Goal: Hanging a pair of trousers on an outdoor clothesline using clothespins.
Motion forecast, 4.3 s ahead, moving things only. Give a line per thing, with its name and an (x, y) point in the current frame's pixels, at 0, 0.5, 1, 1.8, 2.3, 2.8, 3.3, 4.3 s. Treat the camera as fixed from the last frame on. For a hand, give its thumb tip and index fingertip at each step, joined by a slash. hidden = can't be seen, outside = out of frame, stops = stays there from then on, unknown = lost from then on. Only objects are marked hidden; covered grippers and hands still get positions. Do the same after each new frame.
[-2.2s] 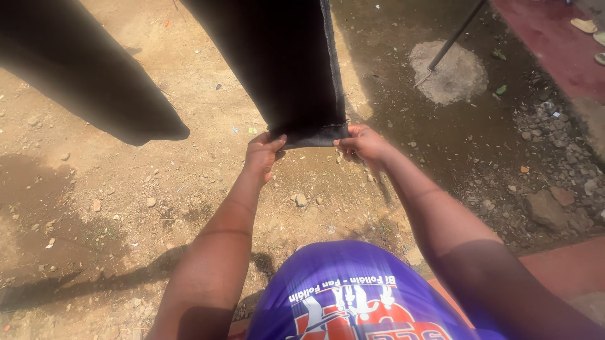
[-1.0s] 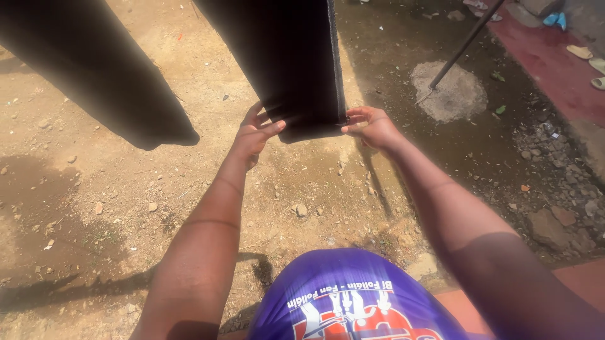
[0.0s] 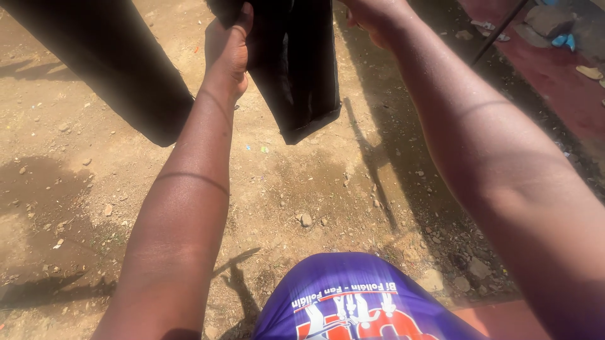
black trousers with white pockets: (279, 33) outside outside outside outside outside outside outside
left hand: (250, 7)/(251, 7) outside outside outside outside outside outside outside
right hand: outside/(322, 1) outside outside outside outside outside outside outside

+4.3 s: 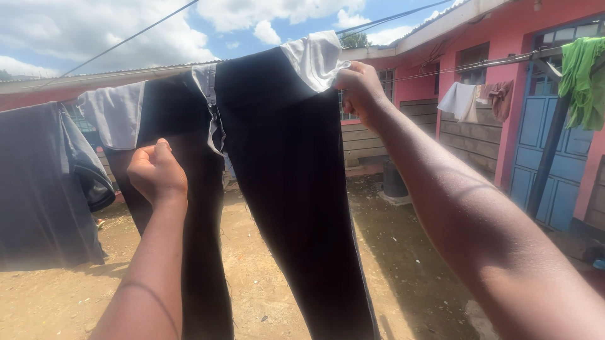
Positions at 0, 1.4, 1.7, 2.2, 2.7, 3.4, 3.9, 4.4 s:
black trousers with white pockets: (260, 175) (300, 181) (296, 180) (295, 181) (288, 184) (285, 181) stops
left hand: (161, 141)/(166, 153) (136, 127)/(142, 115) (123, 113)/(136, 122) (173, 115)/(136, 100) (221, 77)/(221, 71) (225, 81)/(225, 82) (236, 81)/(236, 73) (232, 84)/(233, 81)
right hand: (339, 77)/(335, 81) (372, 73)/(375, 78) (368, 75)/(371, 82) (350, 77)/(366, 64) (290, 60)/(294, 36) (303, 62)/(313, 70) (300, 61)/(314, 71) (302, 66)/(316, 72)

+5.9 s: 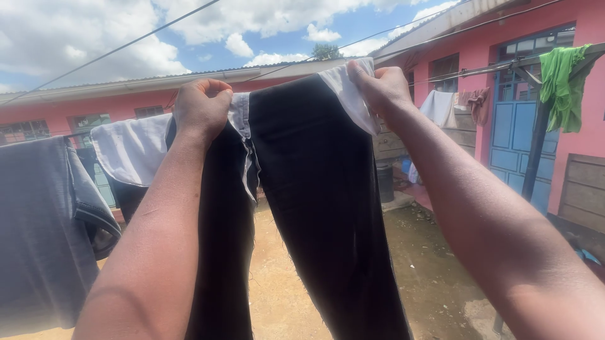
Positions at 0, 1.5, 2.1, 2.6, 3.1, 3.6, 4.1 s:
left hand: (228, 94)/(230, 94) (235, 97)/(242, 96) (237, 96)/(241, 96) (244, 98)/(245, 94) (238, 92)/(245, 92) (240, 98)/(248, 93) (248, 96)/(250, 95)
right hand: (352, 66)/(357, 90) (357, 66)/(353, 39) (311, 76)/(301, 65) (261, 77)/(264, 78) (271, 42)/(284, 55) (327, 70)/(328, 76) (331, 68)/(334, 71)

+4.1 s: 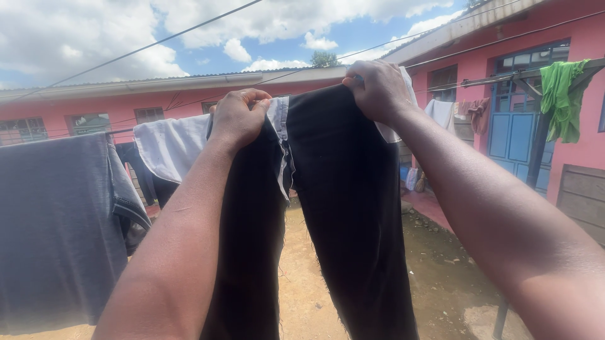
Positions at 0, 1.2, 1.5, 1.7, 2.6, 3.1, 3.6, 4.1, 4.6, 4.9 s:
blue clothespin: hidden (292, 64) (283, 65) hidden hidden hidden hidden hidden hidden (262, 96)
left hand: (267, 102)/(269, 101) (270, 97)/(267, 101) (274, 98)/(269, 100) (272, 100)/(269, 94) (272, 100)/(271, 95) (271, 101)/(271, 100) (268, 104)/(270, 104) (261, 93)/(263, 90) (260, 94)/(256, 97) (259, 100)/(254, 105)
right hand: (348, 78)/(349, 81) (282, 65)/(290, 69) (276, 67)/(286, 72) (273, 67)/(282, 74) (270, 65)/(282, 74) (274, 90)/(279, 92) (271, 94)/(276, 94) (261, 93)/(265, 61) (264, 98)/(261, 68) (263, 103)/(263, 72)

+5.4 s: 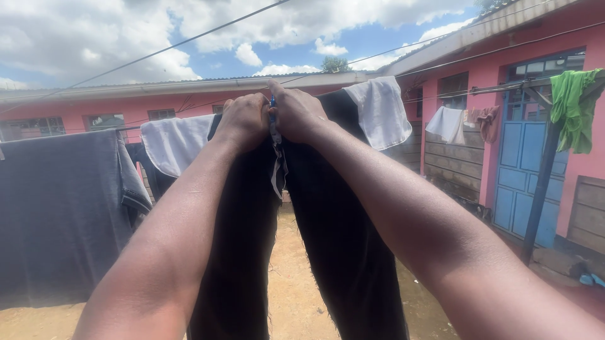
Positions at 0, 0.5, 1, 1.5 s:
black trousers with white pockets: (304, 203) (307, 200) (311, 212) (293, 212)
left hand: (268, 105)/(265, 113) (269, 109)/(268, 107) (269, 127)/(257, 108) (236, 249)/(244, 248)
right hand: (271, 110)/(273, 79) (275, 113)/(276, 76) (287, 127)/(284, 102) (298, 231)/(292, 236)

